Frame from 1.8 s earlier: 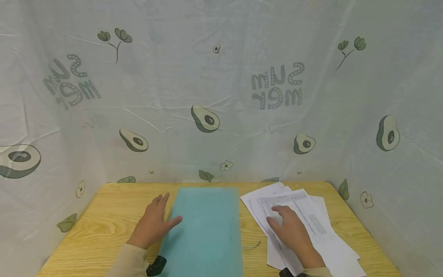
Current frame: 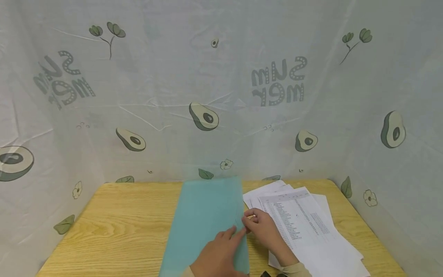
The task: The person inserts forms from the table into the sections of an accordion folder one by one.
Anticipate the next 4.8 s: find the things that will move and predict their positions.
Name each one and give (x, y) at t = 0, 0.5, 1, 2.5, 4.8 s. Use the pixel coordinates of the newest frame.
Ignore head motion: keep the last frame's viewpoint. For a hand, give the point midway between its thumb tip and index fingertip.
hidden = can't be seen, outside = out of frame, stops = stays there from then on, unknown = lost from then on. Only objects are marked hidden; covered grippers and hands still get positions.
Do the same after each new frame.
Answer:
left hand: (254, 251) (226, 220) (225, 223) (192, 201) (191, 198)
right hand: (246, 217) (242, 235) (241, 253) (239, 252) (335, 230)

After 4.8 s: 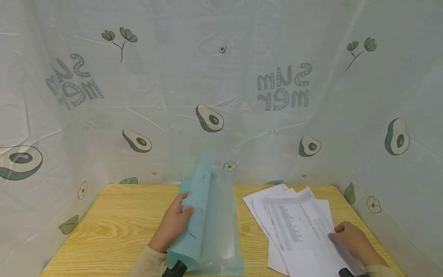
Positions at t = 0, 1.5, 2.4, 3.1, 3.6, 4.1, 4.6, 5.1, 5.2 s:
white printed form: (305, 231) (274, 204) (269, 202) (249, 204) (260, 199) (270, 194) (248, 206) (238, 213) (236, 213)
left hand: (195, 200) (199, 200) (204, 202) (207, 201) (206, 201) (206, 201) (207, 201) stops
right hand: (338, 236) (308, 197) (302, 195) (283, 194) (295, 191) (307, 187) (282, 194) (264, 200) (261, 201)

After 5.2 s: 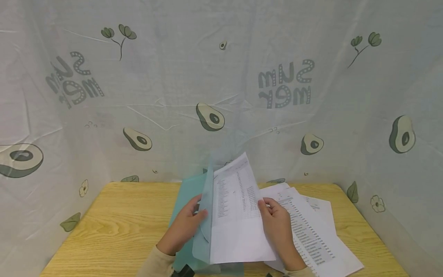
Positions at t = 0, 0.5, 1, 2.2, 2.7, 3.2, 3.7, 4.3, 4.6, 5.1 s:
white printed form: (237, 212) (231, 213) (229, 212) (226, 211) (223, 213) (222, 212) (222, 215) (225, 215) (226, 217) (228, 216)
left hand: (210, 201) (208, 199) (207, 199) (208, 199) (208, 199) (207, 200) (212, 202) (215, 203) (218, 205) (220, 205)
right hand: (262, 200) (257, 204) (261, 212) (250, 209) (243, 217) (243, 218) (240, 220) (240, 217) (236, 220) (244, 214)

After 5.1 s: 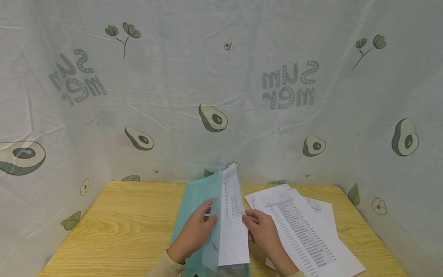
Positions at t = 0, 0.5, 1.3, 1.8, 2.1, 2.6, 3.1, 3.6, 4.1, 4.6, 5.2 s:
teal plastic accordion folder: (206, 223) (210, 223) (200, 222) stops
white printed form: (230, 217) (231, 219) (216, 209) stops
white printed form: (305, 233) (305, 233) (305, 233) (295, 234) (291, 234) (290, 232) (278, 231) (272, 229) (273, 226) (277, 217) (277, 214)
left hand: (222, 206) (225, 208) (203, 196) stops
right hand: (245, 214) (239, 219) (286, 222) (281, 225) (292, 221) (311, 225) (304, 221) (296, 219) (296, 218) (300, 212) (302, 208)

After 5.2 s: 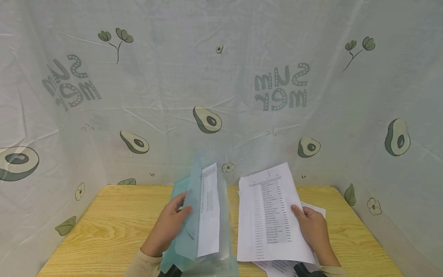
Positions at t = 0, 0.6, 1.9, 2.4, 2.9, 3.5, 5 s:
white printed form: (271, 215) (272, 211) (264, 208) (258, 209) (252, 212) (251, 211) (237, 219)
right hand: (297, 209) (301, 205) (293, 200) (286, 202) (279, 204) (278, 204) (270, 210)

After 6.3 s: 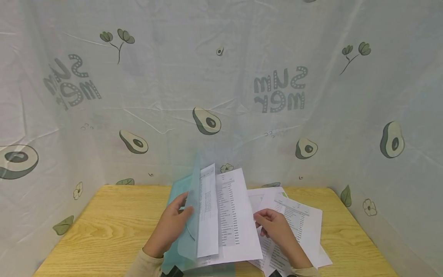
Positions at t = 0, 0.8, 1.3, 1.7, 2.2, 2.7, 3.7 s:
right hand: (258, 216) (248, 222) (252, 220) (252, 223) (247, 225) (243, 227) (239, 227)

